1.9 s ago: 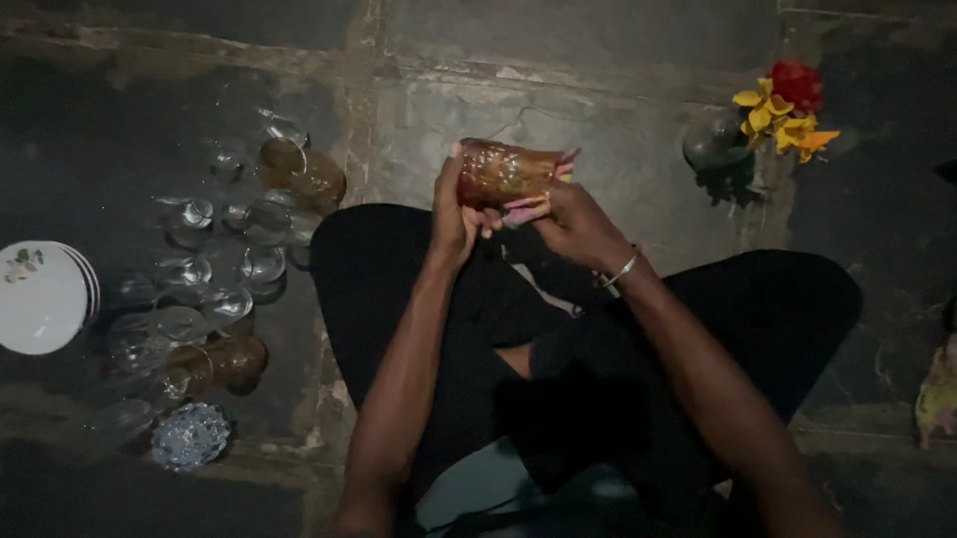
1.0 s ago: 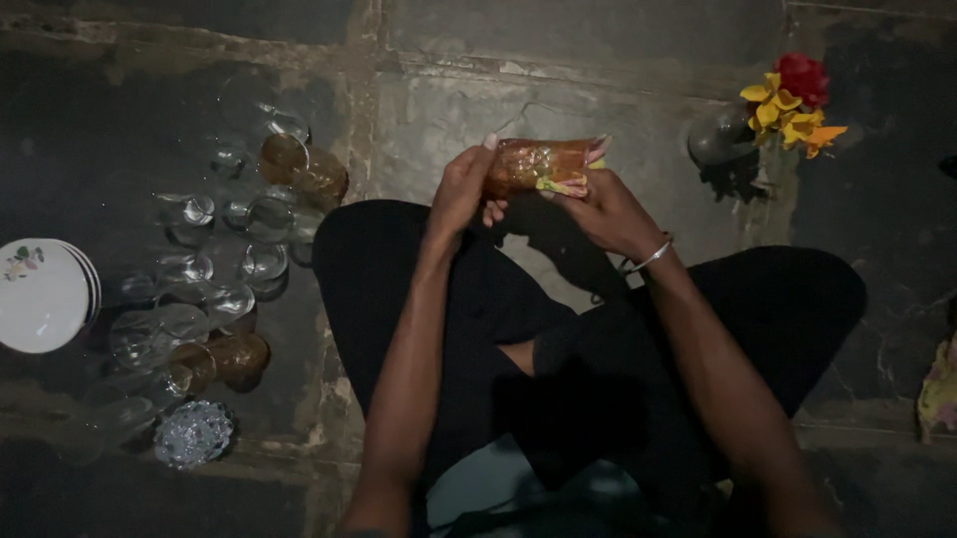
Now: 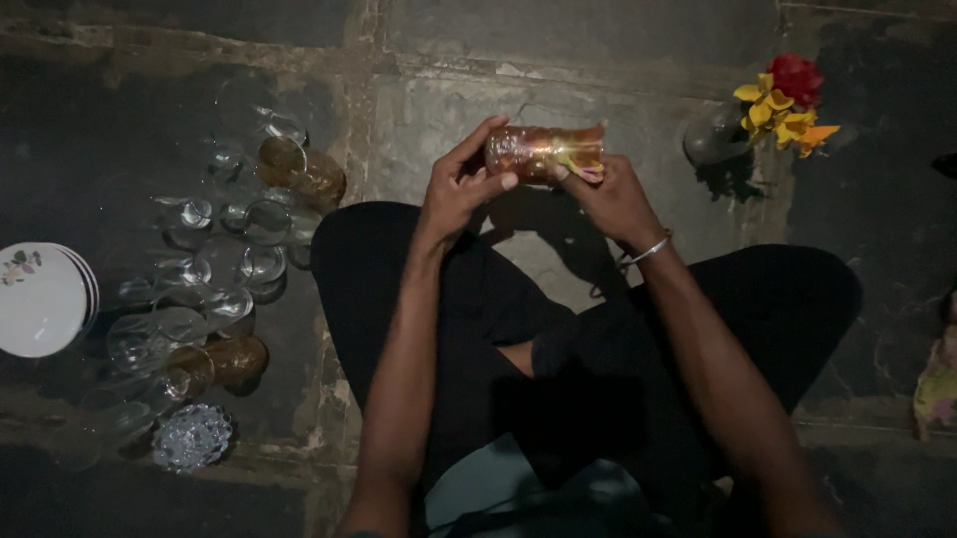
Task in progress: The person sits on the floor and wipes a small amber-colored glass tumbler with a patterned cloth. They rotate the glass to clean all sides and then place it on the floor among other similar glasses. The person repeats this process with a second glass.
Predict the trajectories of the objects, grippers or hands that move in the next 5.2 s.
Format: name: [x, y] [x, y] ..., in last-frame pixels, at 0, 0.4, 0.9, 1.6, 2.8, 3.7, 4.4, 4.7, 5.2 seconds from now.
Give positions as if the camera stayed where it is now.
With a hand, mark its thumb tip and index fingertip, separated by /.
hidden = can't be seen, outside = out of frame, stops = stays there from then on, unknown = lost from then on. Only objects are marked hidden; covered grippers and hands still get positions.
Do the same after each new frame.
left hand: [513, 177]/[500, 118] [491, 147]/[505, 165] [507, 168]/[497, 115] [510, 167]/[499, 113] [501, 147]/[514, 144] [510, 182]/[496, 110] [514, 181]/[499, 108] [478, 139]/[506, 134] [514, 180]/[500, 115]
right hand: [553, 173]/[553, 175] [549, 180]/[545, 170] [563, 156]/[561, 166] [559, 161]/[560, 170] [550, 168]/[550, 162] [562, 161]/[565, 170] [556, 171]/[557, 160] [553, 172]/[552, 162] [559, 160]/[566, 165]

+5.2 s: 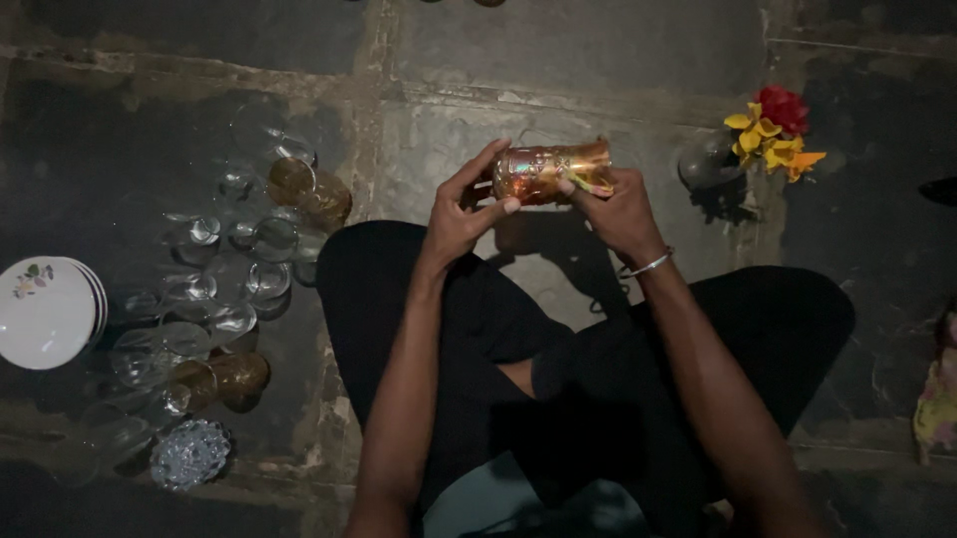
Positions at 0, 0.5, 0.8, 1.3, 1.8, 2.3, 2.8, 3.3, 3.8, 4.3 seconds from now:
amber glass tumbler: [550, 172] [547, 176] [544, 173] [527, 170] [541, 175] [535, 169] [506, 137] [480, 155] [474, 158] [503, 175]
pink and yellow patterned cloth: [589, 181] [578, 185] [579, 183] [586, 178] [596, 178] [596, 170] [605, 156] [563, 171] [557, 182] [549, 189]
left hand: [517, 202]/[504, 142] [500, 173]/[510, 160] [504, 177]/[507, 149] [477, 160]/[490, 154] [517, 196]/[501, 158] [496, 166]/[492, 146] [491, 185]/[474, 153] [515, 195]/[485, 156] [488, 185]/[500, 169] [528, 214]/[519, 170]
right hand: [559, 185]/[566, 190] [551, 195]/[555, 195] [553, 188]/[553, 187] [584, 168]/[568, 191] [567, 179]/[574, 191] [601, 145]/[582, 172] [618, 151]/[606, 164] [528, 206]/[544, 150] [499, 235]/[515, 170] [574, 173]/[541, 161]

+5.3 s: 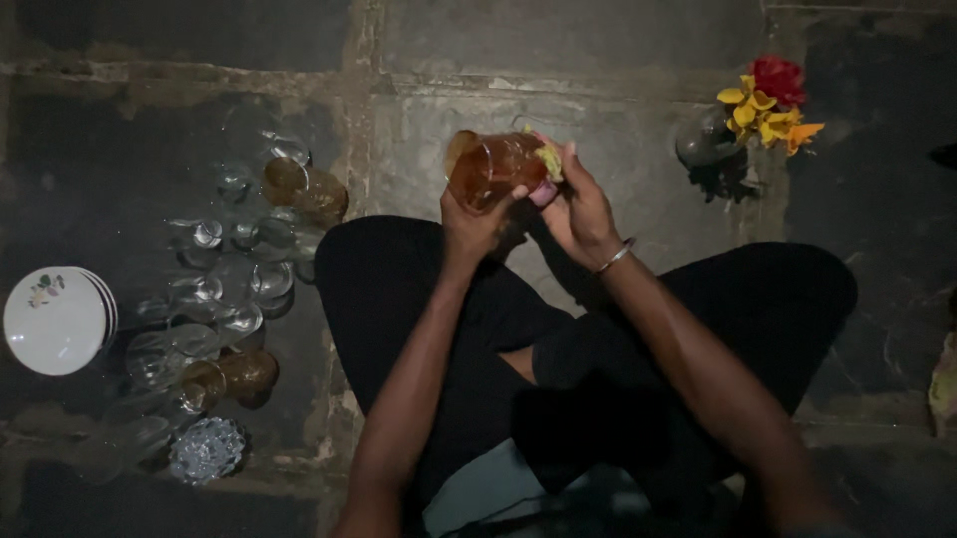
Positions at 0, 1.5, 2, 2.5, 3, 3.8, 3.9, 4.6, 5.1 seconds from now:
amber glass tumbler: [495, 169] [221, 509] [238, 498] [241, 469] [235, 458] [258, 428] stops
pink and yellow patterned cloth: [546, 169] [298, 397] [317, 426] [312, 407] [304, 412] [549, 178] [550, 172] [568, 207] [537, 187]
left hand: [523, 191]/[495, 155] [298, 453]/[240, 443] [294, 453]/[237, 481] [296, 439]/[241, 460] [282, 435]/[222, 454] [513, 175]/[511, 155] [522, 179]/[526, 170] [549, 182]/[552, 188] [521, 164]/[527, 160]
right hand: [574, 149]/[530, 140] [306, 419]/[300, 395] [320, 411]/[308, 410] [305, 400]/[312, 391] [292, 373]/[314, 390] [568, 127]/[531, 151] [575, 126]/[542, 152] [589, 145]/[582, 190] [564, 184]/[563, 177]

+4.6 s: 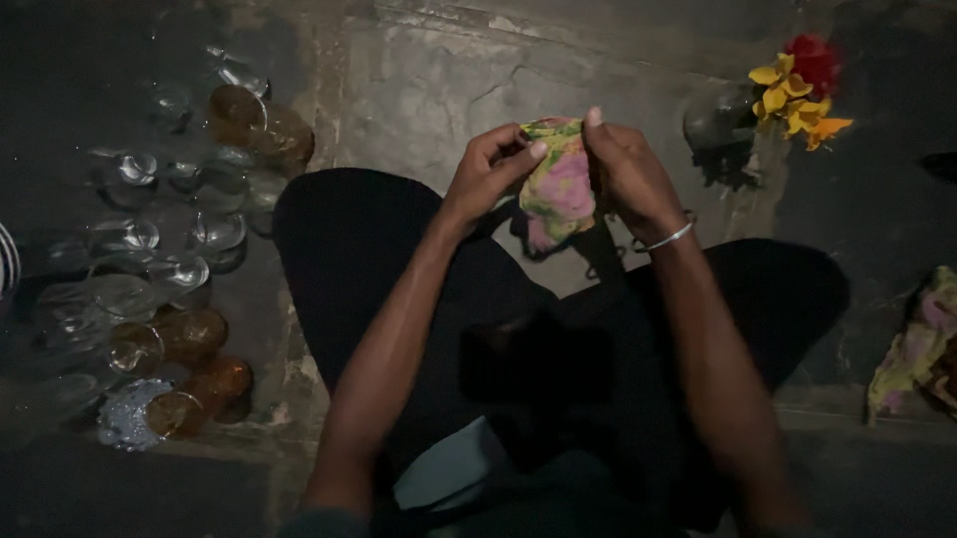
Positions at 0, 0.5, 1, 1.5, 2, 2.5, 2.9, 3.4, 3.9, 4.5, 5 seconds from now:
amber glass tumbler: hidden hidden hidden hidden hidden outside outside [468, 141] [425, 152] [432, 153] [455, 175]
pink and yellow patterned cloth: [558, 179] [527, 153] [541, 162] [614, 100] [613, 73] [605, 94] [627, 82] [697, 86] [455, 177] [485, 166] [510, 146]
left hand: [540, 148]/[542, 155] [514, 125]/[519, 120] [526, 140]/[528, 138] [505, 101]/[494, 93] outside outside outside [418, 69]/[490, 75] [380, 125]/[434, 120] [414, 148]/[454, 124] [448, 167]/[475, 144]
right hand: [593, 113]/[576, 162] [559, 154]/[558, 145] [535, 194]/[544, 174] [599, 100]/[599, 102] [602, 89]/[603, 90] [591, 103]/[602, 117] [622, 88]/[620, 104] [700, 114]/[678, 114] [452, 256]/[433, 202] [453, 230]/[458, 161] [450, 235]/[464, 158]

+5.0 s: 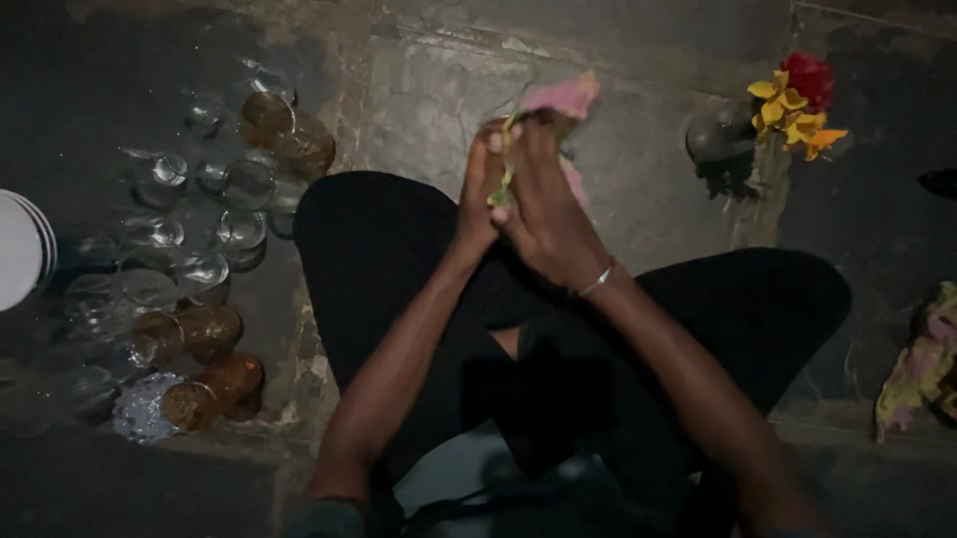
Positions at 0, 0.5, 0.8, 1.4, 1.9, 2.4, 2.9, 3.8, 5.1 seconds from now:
amber glass tumbler: [502, 146] [507, 136] [465, 123] [488, 145] [521, 166] [543, 145] [503, 129] [479, 123] [529, 187]
pink and yellow patterned cloth: [556, 120] [561, 102] [516, 147] [523, 162] [520, 246] [587, 149] [565, 125] [566, 137] [573, 128]
left hand: [492, 143]/[517, 124] [506, 132]/[518, 104] [429, 118]/[459, 109] [486, 136]/[497, 110] [521, 157]/[526, 97] [578, 171]/[528, 106] [511, 131]/[469, 99] [443, 119]/[472, 102] [518, 159]/[531, 135]
right hand: [492, 209]/[511, 131] [491, 195]/[520, 121] [469, 257]/[482, 181] [533, 166]/[520, 129] [583, 115]/[497, 141] [601, 149]/[552, 130] [556, 150]/[583, 98] [521, 169]/[548, 115] [535, 154]/[562, 88]

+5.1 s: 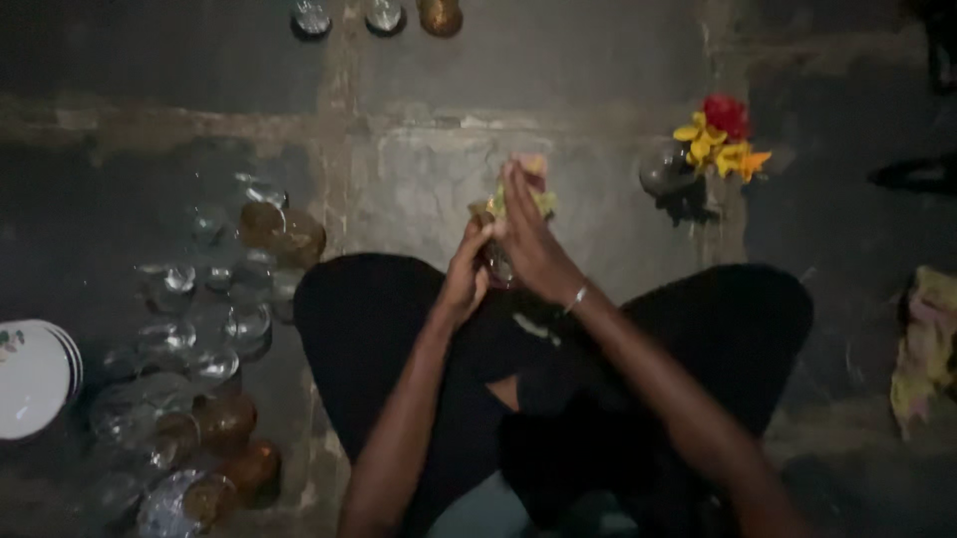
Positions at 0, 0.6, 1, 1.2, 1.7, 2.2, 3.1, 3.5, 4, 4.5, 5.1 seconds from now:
amber glass tumbler: [498, 247] [495, 225] [502, 234] [502, 247] [538, 235] [548, 230] [593, 232] [595, 234] [572, 235] [575, 238] [551, 231]
pink and yellow patterned cloth: [523, 191] [523, 226] [518, 220] [524, 226] [545, 211] [561, 222] [586, 226] [588, 227] [570, 231] [586, 221] [581, 205]
left hand: [484, 224]/[495, 201] [487, 213]/[488, 187] [478, 208]/[503, 191] [477, 215]/[469, 179] [515, 221]/[514, 197] [498, 220]/[526, 219] [787, 502]/[800, 497] [785, 460]/[807, 458] [574, 235]/[563, 209] [546, 258]/[555, 243] [557, 272]/[524, 228]
right hand: [494, 218]/[509, 160] [520, 216]/[513, 199] [514, 220]/[503, 214] [511, 218]/[507, 211] [538, 191]/[534, 192] [534, 210]/[535, 190] [573, 218]/[593, 205] [581, 215]/[592, 206] [572, 206]/[579, 203] [567, 200]/[564, 201] [564, 194]/[551, 185]

